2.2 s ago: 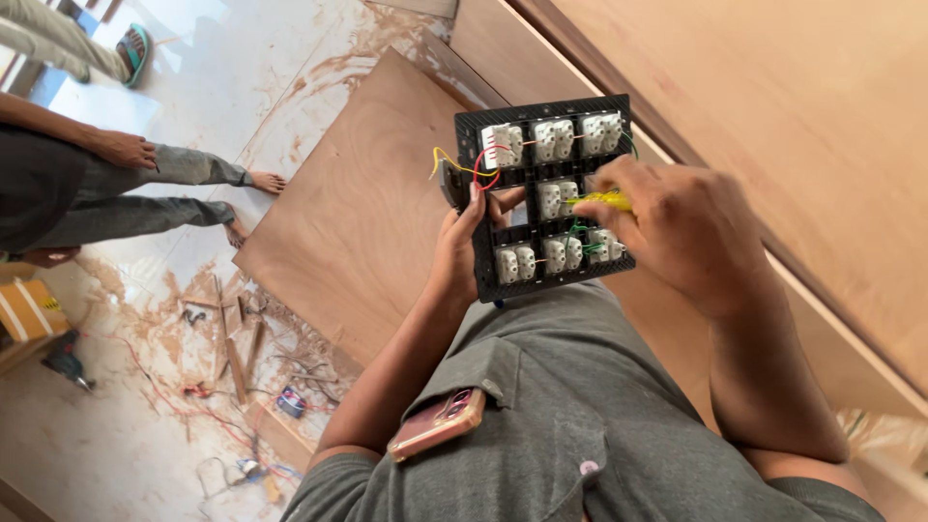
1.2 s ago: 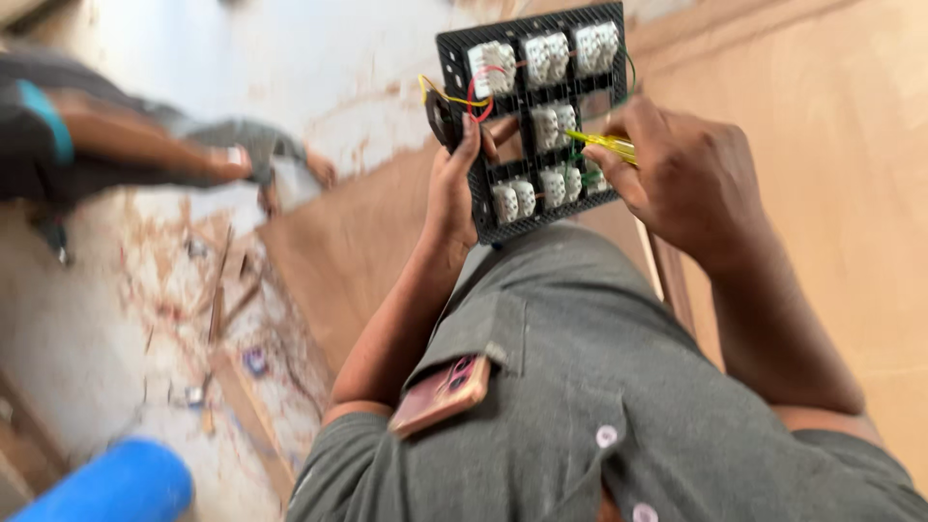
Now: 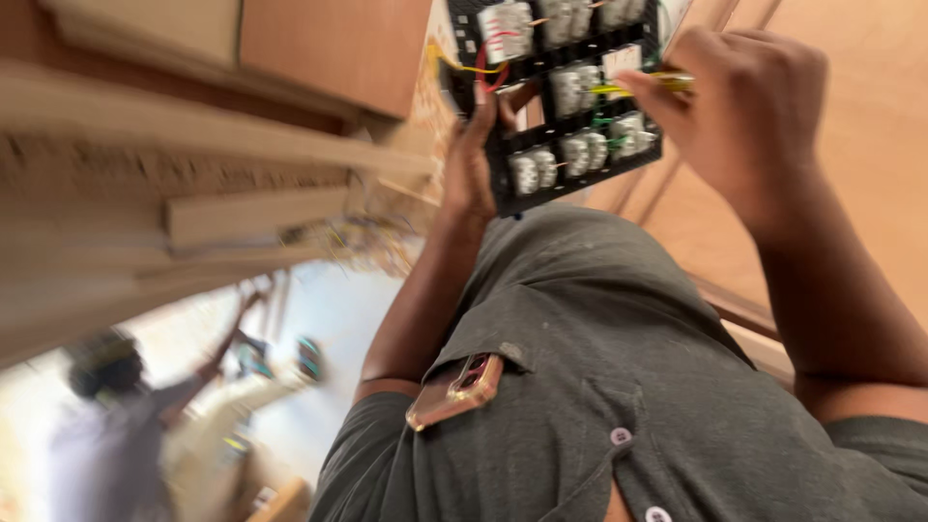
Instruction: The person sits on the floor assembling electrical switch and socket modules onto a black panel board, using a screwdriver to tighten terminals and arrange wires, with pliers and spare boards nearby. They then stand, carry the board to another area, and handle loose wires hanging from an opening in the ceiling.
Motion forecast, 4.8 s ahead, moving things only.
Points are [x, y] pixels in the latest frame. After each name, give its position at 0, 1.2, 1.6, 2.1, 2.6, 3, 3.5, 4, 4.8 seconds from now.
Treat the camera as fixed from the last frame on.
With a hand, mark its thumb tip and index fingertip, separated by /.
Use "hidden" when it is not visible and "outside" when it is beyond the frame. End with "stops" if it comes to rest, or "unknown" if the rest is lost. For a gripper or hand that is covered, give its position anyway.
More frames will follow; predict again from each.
black switch panel board: [563, 90] [738, 128] [829, 109] [829, 109] [829, 109] hidden hidden hidden hidden
yellow screwdriver: [655, 84] [873, 80] [919, 69] outside outside hidden hidden hidden hidden
blue-handled pliers: [458, 96] outside outside outside outside outside outside hidden hidden
left hand: [483, 96]/[501, 121] outside outside outside outside outside unknown
right hand: [621, 88]/[670, 74] [875, 50]/[841, 75] [917, 39]/[899, 51] outside outside unknown

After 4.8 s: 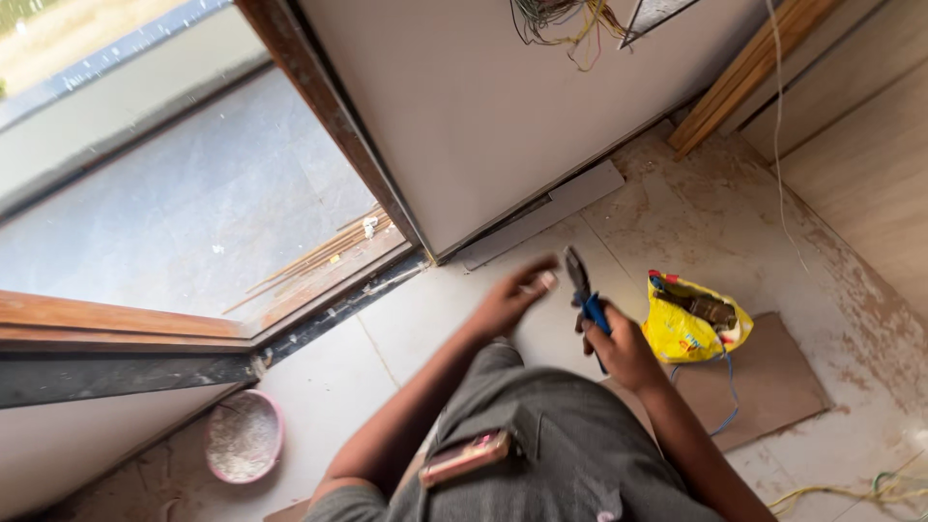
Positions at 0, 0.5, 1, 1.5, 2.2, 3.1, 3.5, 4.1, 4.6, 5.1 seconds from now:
blue-handled pliers: [587, 302] [675, 131] [669, 19] [633, 34] outside stops
yellow and blue wire bundle: [548, 17] [548, 17] [505, 22] [492, 17] outside outside outside outside outside outside
yellow and red wire bundle: [600, 17] [600, 17] [600, 17] [600, 17] [600, 17] outside outside outside outside outside
left hand: [552, 280]/[554, 257] outside outside outside outside outside outside outside outside outside
right hand: [587, 325]/[580, 312] [665, 129]/[664, 135] [662, 25]/[675, 11] [622, 24]/[633, 10] outside outside outside outside outside outside

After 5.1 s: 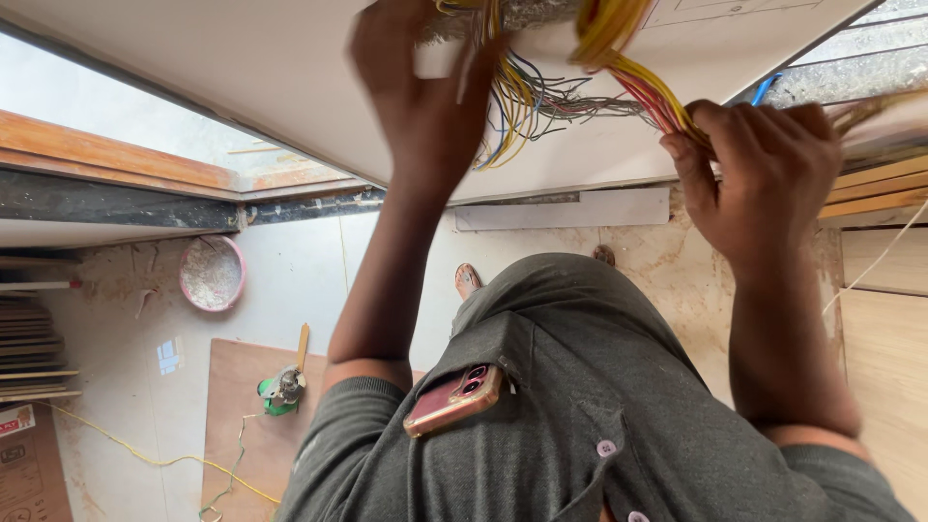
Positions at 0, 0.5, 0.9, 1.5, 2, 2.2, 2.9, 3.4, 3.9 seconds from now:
yellow and blue wire bundle: [500, 73] [559, 54] [590, 47] [629, 6] outside [640, 18] [607, 31] [529, 137] [544, 170]
yellow and red wire bundle: [621, 61] outside stops
left hand: [499, 39]/outside [515, 28]/[499, 8] [550, 38]/[530, 7] [567, 55]/outside [595, 53]/outside [584, 60]/outside [607, 141]/[575, 38] [415, 237]/[450, 250] [426, 236]/[465, 244]
right hand: [675, 135]/[706, 123] [585, 153]/[626, 68] [626, 95]/[646, 70] [655, 50]/[646, 35] [705, 25]/[710, 29] [770, 18]/[777, 15] [613, 68]/[655, 23] [598, 124]/[597, 87] [561, 165]/[552, 164]

